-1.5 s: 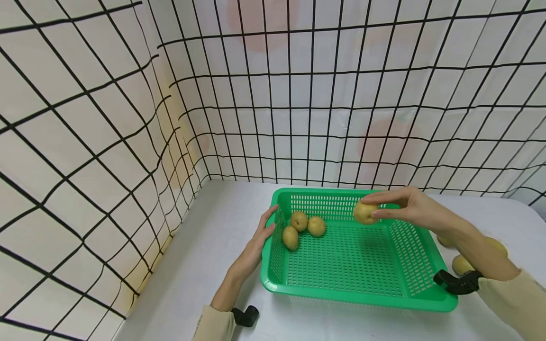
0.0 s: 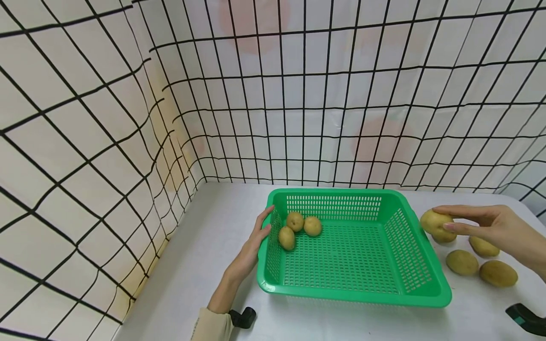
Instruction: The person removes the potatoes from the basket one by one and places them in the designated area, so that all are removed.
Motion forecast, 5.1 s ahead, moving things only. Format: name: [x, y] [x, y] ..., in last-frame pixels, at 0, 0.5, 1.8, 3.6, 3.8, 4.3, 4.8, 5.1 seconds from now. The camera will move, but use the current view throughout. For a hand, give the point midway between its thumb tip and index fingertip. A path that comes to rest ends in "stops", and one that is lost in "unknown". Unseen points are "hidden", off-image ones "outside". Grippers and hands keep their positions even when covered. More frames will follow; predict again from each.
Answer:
yellow potato: [437, 224] [463, 251] [481, 290] [485, 288] stops
right hand: [443, 216] [470, 242] [483, 280] [486, 258] [477, 246] [437, 219] [398, 202] [369, 199]

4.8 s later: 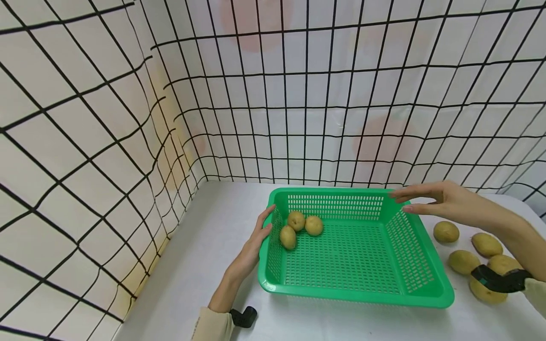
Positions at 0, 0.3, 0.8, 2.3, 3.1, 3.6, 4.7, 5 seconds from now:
right hand: [401, 202] [371, 198] [336, 200] [317, 223] [313, 225] [315, 227] [320, 223] [321, 219]

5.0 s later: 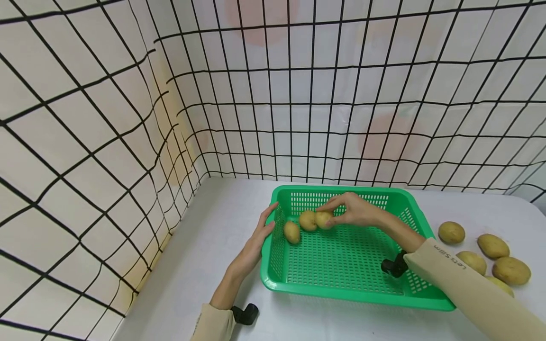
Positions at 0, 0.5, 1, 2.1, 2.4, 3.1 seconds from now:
yellow potato: [324, 219] [325, 215] [328, 207] [375, 195] [399, 196] [450, 211]
right hand: [324, 218] [326, 214] [331, 206] [379, 193] [402, 192] [451, 205]

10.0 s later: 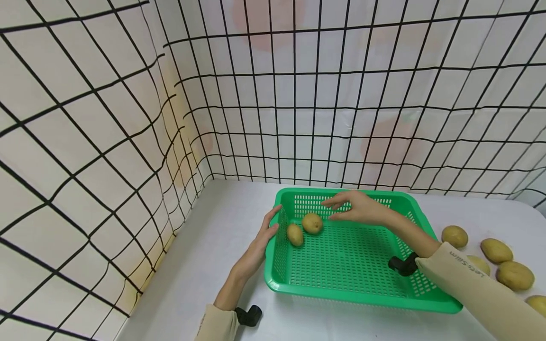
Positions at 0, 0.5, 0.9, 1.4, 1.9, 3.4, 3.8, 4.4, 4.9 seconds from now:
yellow potato with dark spot: [312, 224] [312, 224] [312, 223] [310, 225] [308, 223] [311, 227] [313, 229] [315, 229] [323, 219]
right hand: [330, 211] [321, 217] [317, 222] [314, 224] [310, 224] [312, 227] [314, 229] [315, 230] [324, 218]

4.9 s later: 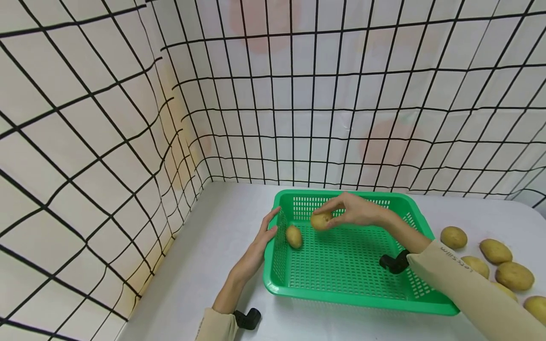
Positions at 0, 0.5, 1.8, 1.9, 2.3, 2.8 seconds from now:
yellow potato with dark spot: [321, 221] [333, 200] [449, 212] [456, 216] [467, 230] [485, 243]
right hand: [322, 220] [337, 201] [453, 210] [460, 212] [471, 225] [488, 238]

